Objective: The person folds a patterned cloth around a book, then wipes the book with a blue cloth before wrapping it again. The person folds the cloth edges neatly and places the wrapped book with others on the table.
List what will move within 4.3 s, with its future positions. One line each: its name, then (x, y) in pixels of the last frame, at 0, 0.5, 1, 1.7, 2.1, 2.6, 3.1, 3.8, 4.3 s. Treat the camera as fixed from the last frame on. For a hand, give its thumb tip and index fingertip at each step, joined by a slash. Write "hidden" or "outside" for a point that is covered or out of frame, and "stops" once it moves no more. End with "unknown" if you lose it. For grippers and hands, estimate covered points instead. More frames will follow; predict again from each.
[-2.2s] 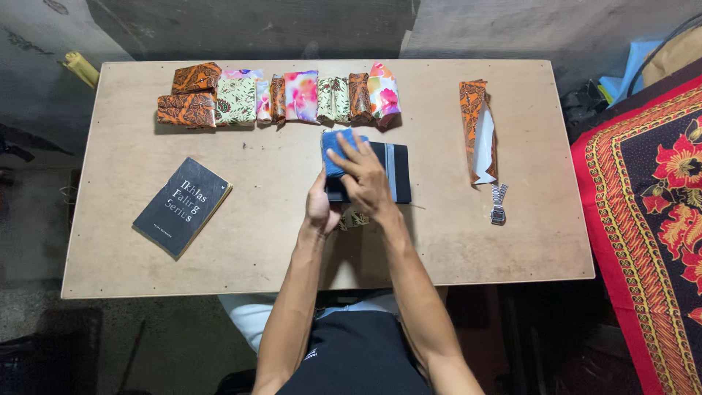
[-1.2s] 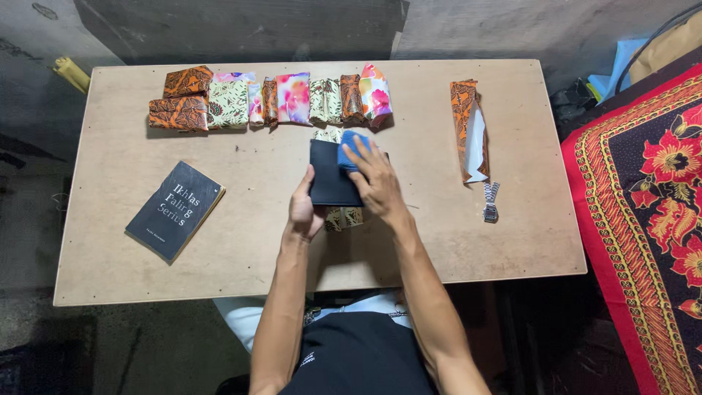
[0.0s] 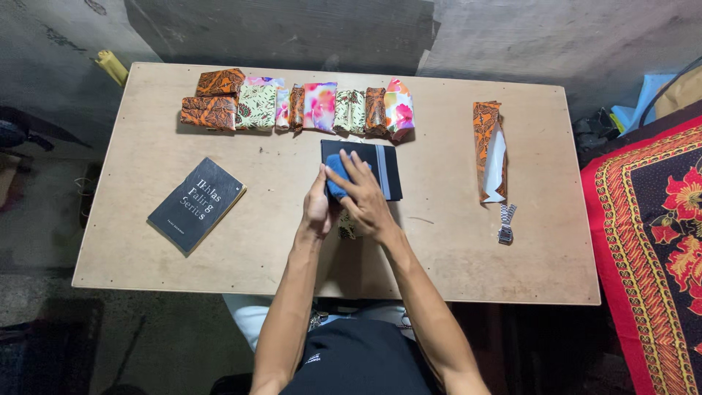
black notebook with grey stripe: (367, 170) (360, 174) (313, 173) (288, 169) (288, 180) (287, 185) (279, 186) (299, 192) (210, 178)
folded blue cloth: (338, 176) (317, 173) (375, 166) (285, 207) (272, 166) (278, 145) (290, 156) (284, 153) (254, 209)
left hand: (319, 166)/(345, 160) (310, 176)/(328, 165) (265, 173)/(285, 166) (259, 165)/(277, 156) (249, 176)/(282, 167) (246, 182)/(279, 173) (245, 183)/(269, 176) (274, 184)/(292, 174) (175, 185)/(197, 170)
right hand: (346, 200)/(329, 170) (324, 197)/(306, 167) (379, 156)/(366, 154) (295, 232)/(274, 206) (275, 190)/(259, 159) (281, 170)/(264, 140) (298, 179)/(276, 153) (288, 175)/(276, 147) (265, 233)/(241, 212)

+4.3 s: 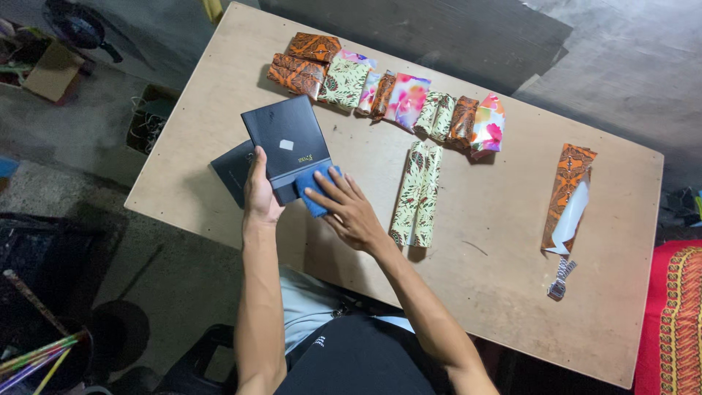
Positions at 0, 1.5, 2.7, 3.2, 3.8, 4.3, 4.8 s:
black notebook with grey stripe: (288, 149) (472, 194) (442, 190) (415, 186) (403, 182) (406, 182) (401, 186)
folded blue cloth: (319, 191) (329, 179) stops
pale green patterned wrapping paper: (417, 194) (421, 194) (407, 191) (397, 196) (387, 198) (392, 200) (406, 192)
left hand: (255, 148)/(277, 137) (417, 221)/(424, 196) (378, 189)/(371, 159) (380, 193)/(382, 186) (380, 191)/(385, 191) (384, 187)/(389, 187) (381, 186)/(383, 183)
right hand: (324, 218)/(309, 191) (496, 194)/(489, 186) (450, 182)/(456, 181) (429, 177)/(430, 183) (440, 185)/(413, 185) (406, 210)/(414, 189) (430, 213)/(443, 206)

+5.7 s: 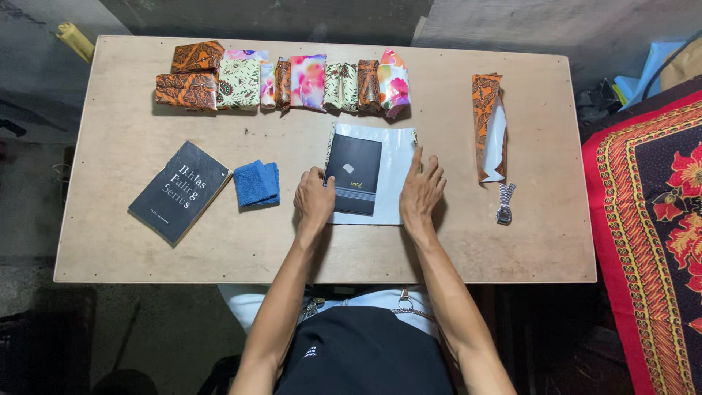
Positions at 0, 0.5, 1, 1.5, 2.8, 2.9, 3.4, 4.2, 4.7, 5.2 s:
pale green patterned wrapping paper: (372, 174) (377, 175) (368, 173) (368, 173) (370, 174) (370, 174) (369, 174) (364, 175) (364, 175) (358, 174)
left hand: (332, 177)/(323, 174) (353, 191)/(349, 168) (351, 211)/(333, 168) (353, 211)/(331, 168) (322, 171)/(329, 161) (327, 174)/(328, 162) (332, 174)/(326, 160) (314, 178)/(311, 148) stops
right hand: (419, 180)/(423, 148) (393, 182)/(396, 164) (382, 183)/(379, 156) (380, 183)/(377, 155) (358, 185)/(374, 154) (359, 185)/(374, 154) (358, 185)/(378, 154) (365, 178)/(380, 151) (375, 159)/(375, 145) (333, 171)/(325, 172)

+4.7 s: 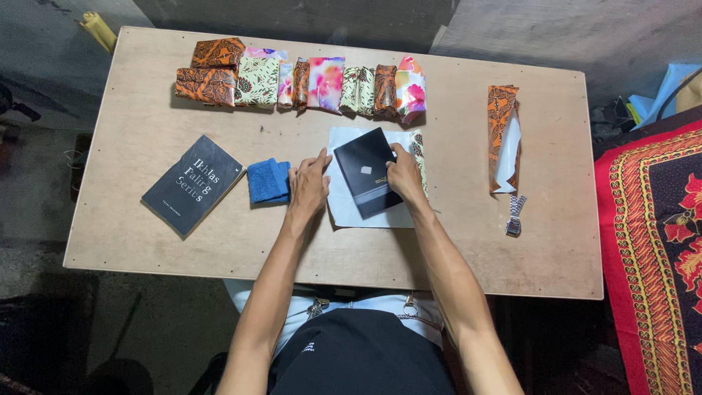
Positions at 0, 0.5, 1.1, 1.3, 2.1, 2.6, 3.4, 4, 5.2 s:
black notebook with grey stripe: (370, 172) (365, 173) (364, 171) (362, 172) (361, 173) (361, 173) (361, 168) (357, 169) (354, 170)
pale green patterned wrapping paper: (376, 178) (370, 177) (368, 175) stops
left hand: (329, 179)/(324, 149) (329, 180)/(327, 152) (326, 180)/(316, 163) (328, 182)/(320, 165) (328, 182)/(325, 166) (328, 181)/(324, 165) (343, 182)/(341, 169) (340, 185)/(335, 163) (337, 189)/(339, 167)
right hand: (389, 162)/(390, 149) (347, 172)/(338, 173) (334, 192)/(360, 156) (335, 191)/(358, 157) (337, 188)/(347, 164) (350, 180)/(354, 161) (360, 170)/(361, 150) (346, 174)/(346, 159) (351, 184)/(339, 170)

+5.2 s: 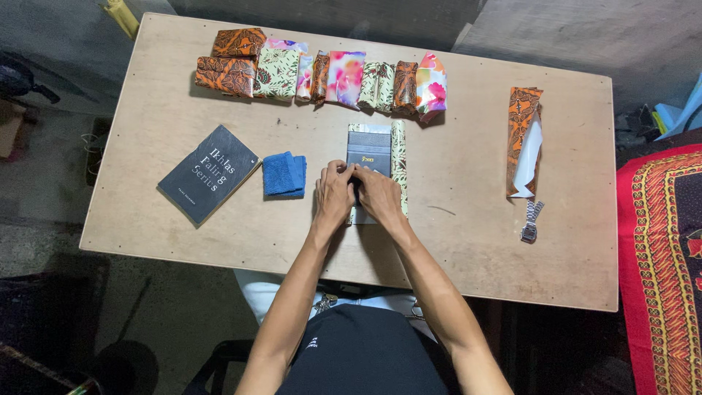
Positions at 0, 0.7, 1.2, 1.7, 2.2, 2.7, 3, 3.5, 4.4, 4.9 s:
black notebook with grey stripe: (369, 168) (371, 170) (374, 172) (356, 159) (350, 149) (353, 148) (355, 146) (388, 171) (395, 175) (394, 162)
pale green patterned wrapping paper: (377, 173) (380, 175) (388, 178) (375, 176) (371, 174) (375, 173) (374, 172) (365, 187) (373, 194) (386, 186)
left hand: (351, 186)/(353, 164) (362, 182)/(353, 174) (363, 183)/(349, 166) (349, 177)/(352, 167) (354, 168)/(344, 158) (356, 171)/(346, 154) (357, 170)/(348, 151) (367, 175)/(387, 159) (379, 174)/(383, 153) (478, 176)/(484, 164)
right hand: (364, 182)/(353, 168) (409, 184)/(415, 150) (420, 164)/(420, 166) (360, 154)/(367, 165) (365, 176)/(361, 166) (367, 181)/(361, 167) (368, 183)/(361, 167) (390, 180)/(396, 164) (395, 181)/(401, 170) (503, 179)/(505, 173)

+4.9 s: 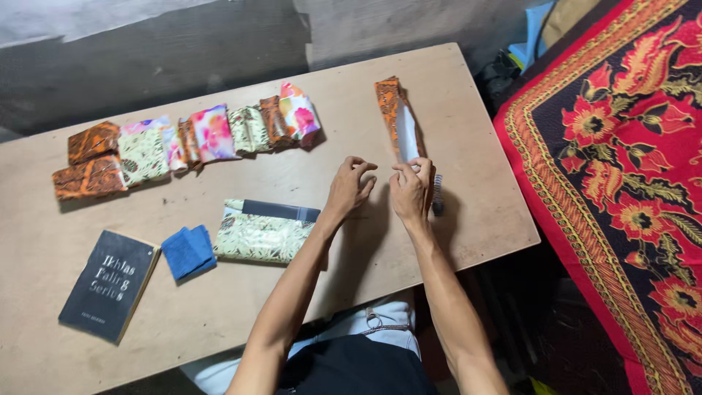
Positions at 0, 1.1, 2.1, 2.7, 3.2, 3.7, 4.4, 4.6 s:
orange batik wrapping paper: (401, 124) (338, 150) (300, 136) (304, 138) (313, 134) (306, 149) (304, 157) (296, 159)
left hand: (374, 179)/(374, 166) (314, 203)/(316, 191) (293, 231)/(290, 213) (288, 225)/(284, 197) stops
right hand: (395, 174)/(395, 168) (344, 166)/(343, 164) (324, 156)/(323, 153) (326, 155)/(326, 150) (340, 149)/(338, 139) (345, 164)/(331, 142) (338, 165)/(325, 148) (331, 167)/(316, 149)

